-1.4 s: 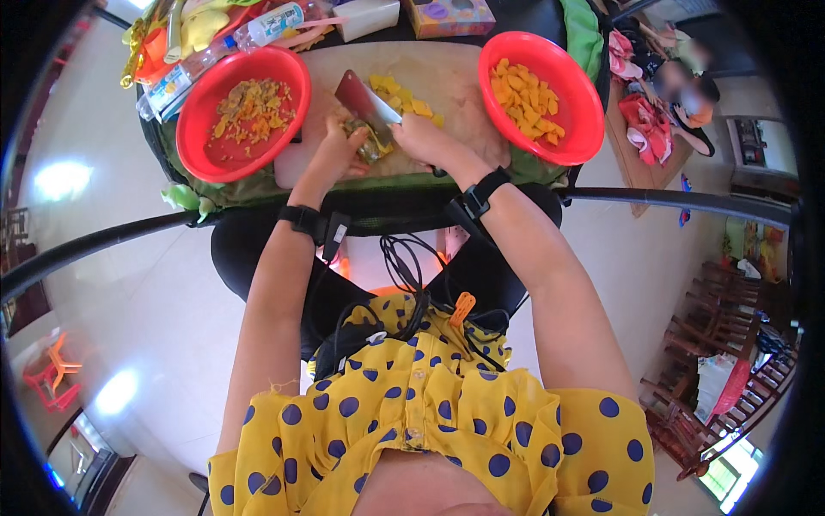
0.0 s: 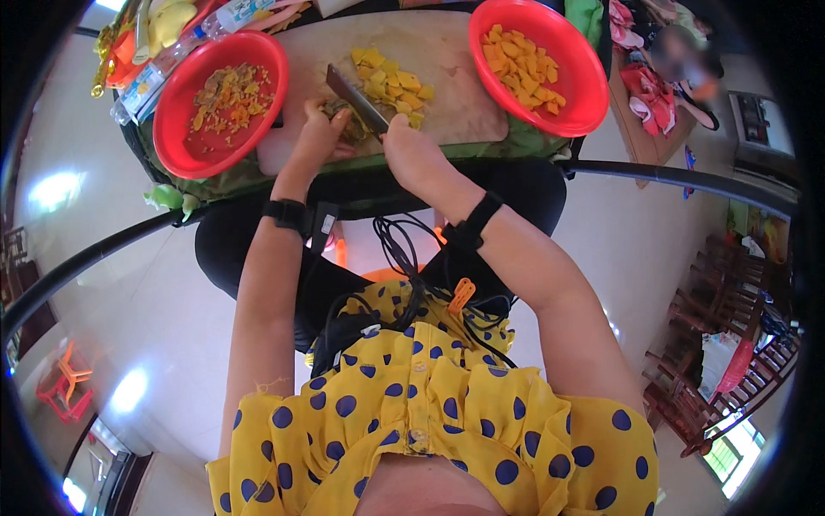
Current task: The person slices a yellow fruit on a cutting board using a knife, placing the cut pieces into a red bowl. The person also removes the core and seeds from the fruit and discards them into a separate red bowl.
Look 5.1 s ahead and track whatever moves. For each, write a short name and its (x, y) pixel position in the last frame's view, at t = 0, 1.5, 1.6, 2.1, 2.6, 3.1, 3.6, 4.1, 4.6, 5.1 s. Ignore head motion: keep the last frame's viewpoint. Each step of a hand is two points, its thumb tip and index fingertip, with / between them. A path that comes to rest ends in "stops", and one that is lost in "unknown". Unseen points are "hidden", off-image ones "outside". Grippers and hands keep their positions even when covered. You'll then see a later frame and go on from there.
steel cleaver with black handle: (360, 102) (344, 103) (348, 94) (417, 54) (445, 49) (438, 49) (436, 50) (435, 54) stops
pumpkin chunk with mottled green rind: (348, 123) (339, 124) (343, 119) (329, 125) (332, 93) (325, 94) (312, 89) stops
yellow pumpkin wedge: hidden (365, 104) (365, 104) (365, 104) (365, 104) (365, 104) (362, 98) (345, 103) (360, 118) (366, 117)
left hand: (349, 111)/(325, 102) (331, 108)/(320, 100) (333, 110)/(321, 100) (336, 121)/(323, 117) (329, 93)/(294, 85) (336, 113)/(288, 99) (372, 109)/(348, 100) (336, 105)/(324, 93) (354, 132)/(346, 115) (351, 116)/(348, 115)
right hand: (386, 135)/(401, 136) (376, 137)/(380, 137) (374, 128)/(381, 128) (429, 88)/(442, 102) (445, 74)/(451, 89) (439, 81)/(451, 93) (436, 84)/(446, 91) stops

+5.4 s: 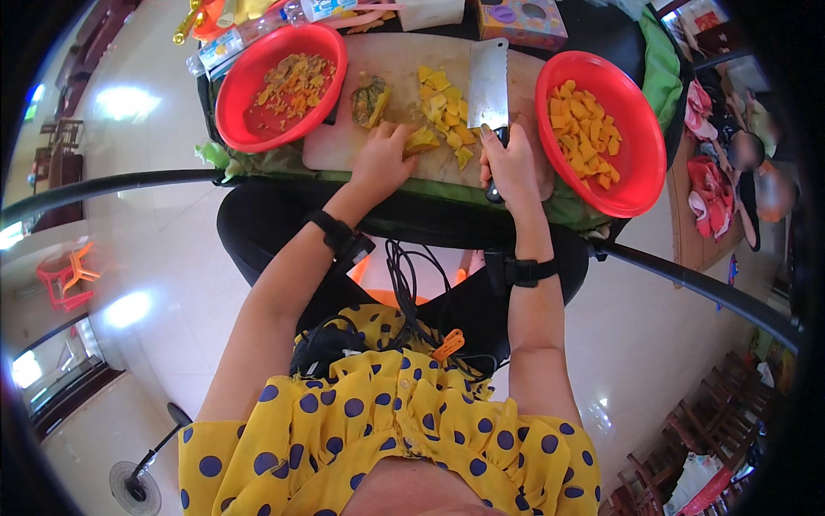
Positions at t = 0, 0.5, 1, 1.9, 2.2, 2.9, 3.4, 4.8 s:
steel cleaver with black handle: (489, 95) (488, 96) (456, 107) (448, 144) (452, 133) (439, 165) (460, 154) (337, 94)
yellow pumpkin wedge: (420, 141) (400, 130) (374, 126) (358, 127) (357, 128) (364, 130) (385, 147) (392, 140)
left hand: (413, 149)/(411, 133) (403, 131)/(388, 122) (377, 142)/(362, 122) (367, 138)/(354, 123) (367, 141)/(353, 124) (373, 142)/(360, 124) (389, 157)/(380, 143) (374, 112)/(390, 70)
right hand: (482, 127)/(494, 141) (482, 129)/(493, 140) (471, 145)/(479, 161) (487, 189)/(501, 182) (482, 177)/(498, 171) (489, 197)/(499, 186) (506, 183)/(518, 176) (419, 113)/(415, 105)

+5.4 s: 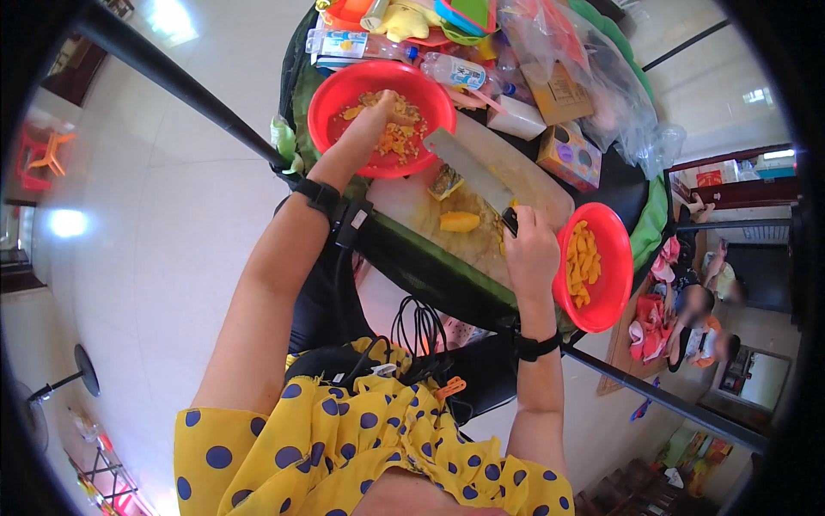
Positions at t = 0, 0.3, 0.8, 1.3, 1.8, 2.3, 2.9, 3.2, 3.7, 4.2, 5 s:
steel cleaver with black handle: (473, 173) (485, 178) (510, 217) (483, 230) (482, 234) (471, 212) (477, 224) (474, 205) (478, 225) (474, 205) (463, 198)
left hand: (393, 100)/(403, 111) (385, 117)/(389, 116) (432, 175)/(436, 167) (450, 227)/(446, 206) (448, 226)/(449, 208) (444, 229)/(441, 217) (446, 229)/(445, 215) (441, 232)/(442, 219) (447, 231)/(443, 218) (444, 233)/(442, 220) (438, 229)/(438, 217)
right hand: (508, 228)/(519, 217) (500, 228)/(512, 218) (511, 257)/(513, 265) (489, 279)/(494, 281) (489, 285)/(493, 285) (471, 260)/(474, 262) (475, 266)/(479, 272) (471, 246)/(471, 251) (482, 270)/(487, 275) (478, 245)/(479, 251) (465, 242)/(465, 244)

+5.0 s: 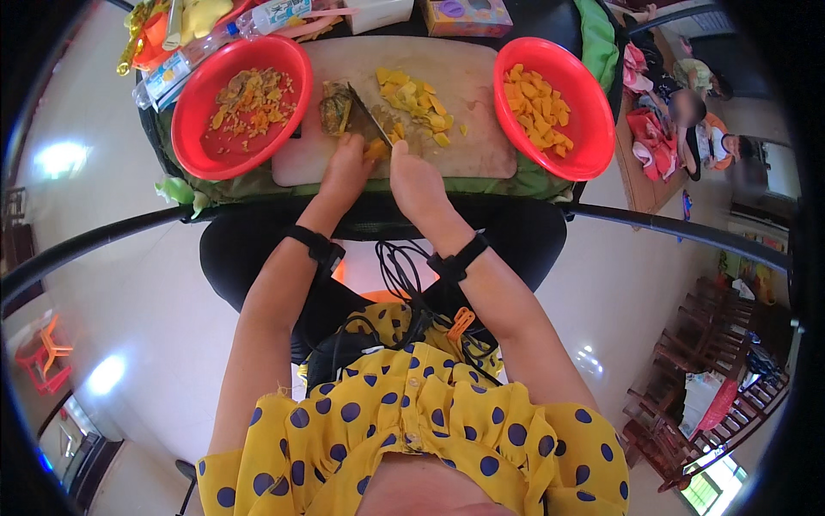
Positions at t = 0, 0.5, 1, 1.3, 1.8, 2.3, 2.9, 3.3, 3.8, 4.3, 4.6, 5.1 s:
steel cleaver with black handle: (371, 116) (394, 131) (394, 130) (401, 134) (385, 128) (379, 125) (393, 123) (385, 141) (374, 127) (386, 122) (383, 135) (372, 124)
right hand: (399, 157)/(403, 158) (416, 174)/(428, 175) (418, 174)/(430, 174) (426, 177)/(439, 177) (414, 164)/(420, 167) (406, 171)/(410, 170) (423, 169)/(430, 173) (418, 180)/(426, 181) (401, 164)/(405, 167) (408, 170)/(418, 172) (406, 178)/(416, 181) (394, 166)/(399, 165)

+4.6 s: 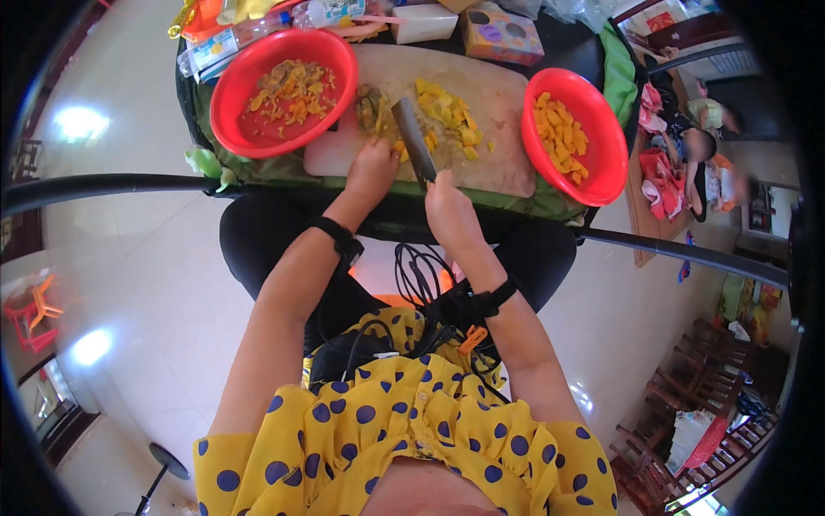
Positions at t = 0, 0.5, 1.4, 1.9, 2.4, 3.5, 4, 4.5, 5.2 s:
steel cleaver with black handle: (415, 142) (404, 131) (400, 124) (408, 141) (396, 135) (410, 140) (408, 138) (405, 138) (399, 136)
right hand: (432, 185)/(441, 189) (421, 172)/(425, 173) (417, 166)/(422, 168) (429, 186)/(441, 187) (418, 172)/(421, 181) (430, 182)/(437, 183) (425, 182)/(438, 185) (425, 184)/(436, 187) (420, 175)/(426, 176)

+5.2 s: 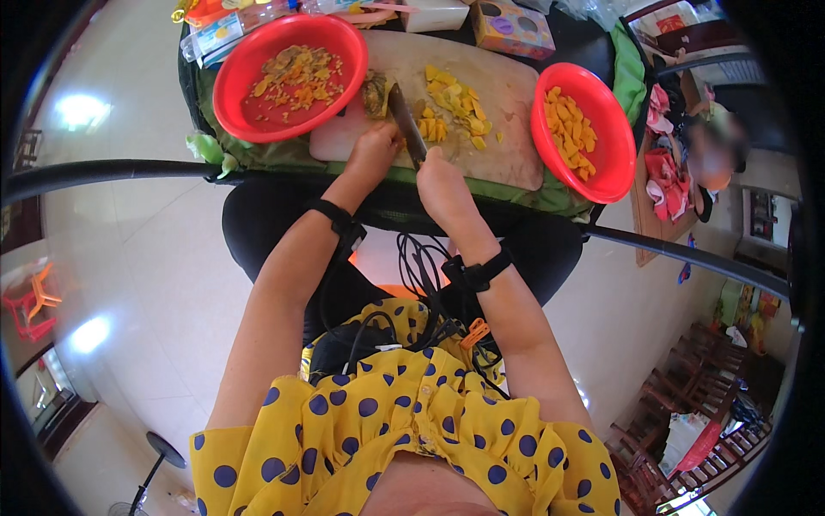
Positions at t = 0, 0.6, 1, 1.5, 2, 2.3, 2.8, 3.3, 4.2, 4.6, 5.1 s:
steel cleaver with black handle: (407, 125) (409, 124) (443, 113) (472, 123) (468, 134) (462, 133) (460, 136) (458, 143) (449, 143) (448, 141) (439, 143)
left hand: (399, 143)/(396, 140) (393, 142)/(391, 135) (393, 139)/(388, 128) (390, 127)/(373, 113) (426, 142)/(410, 103) (417, 142)/(410, 104) (423, 148)/(418, 104) (421, 147)/(414, 103) (417, 146)/(410, 100) (416, 142)/(403, 100) (416, 143)/(401, 105)
right hand: (427, 165)/(434, 166) (426, 165)/(433, 165) (459, 159)/(470, 161) (482, 167)/(492, 173) (489, 176)/(494, 178) (480, 173)/(487, 174) (472, 174)/(473, 178) (471, 176)/(471, 178) (457, 171)/(458, 177) (462, 169)/(460, 174) (446, 174)/(448, 175)

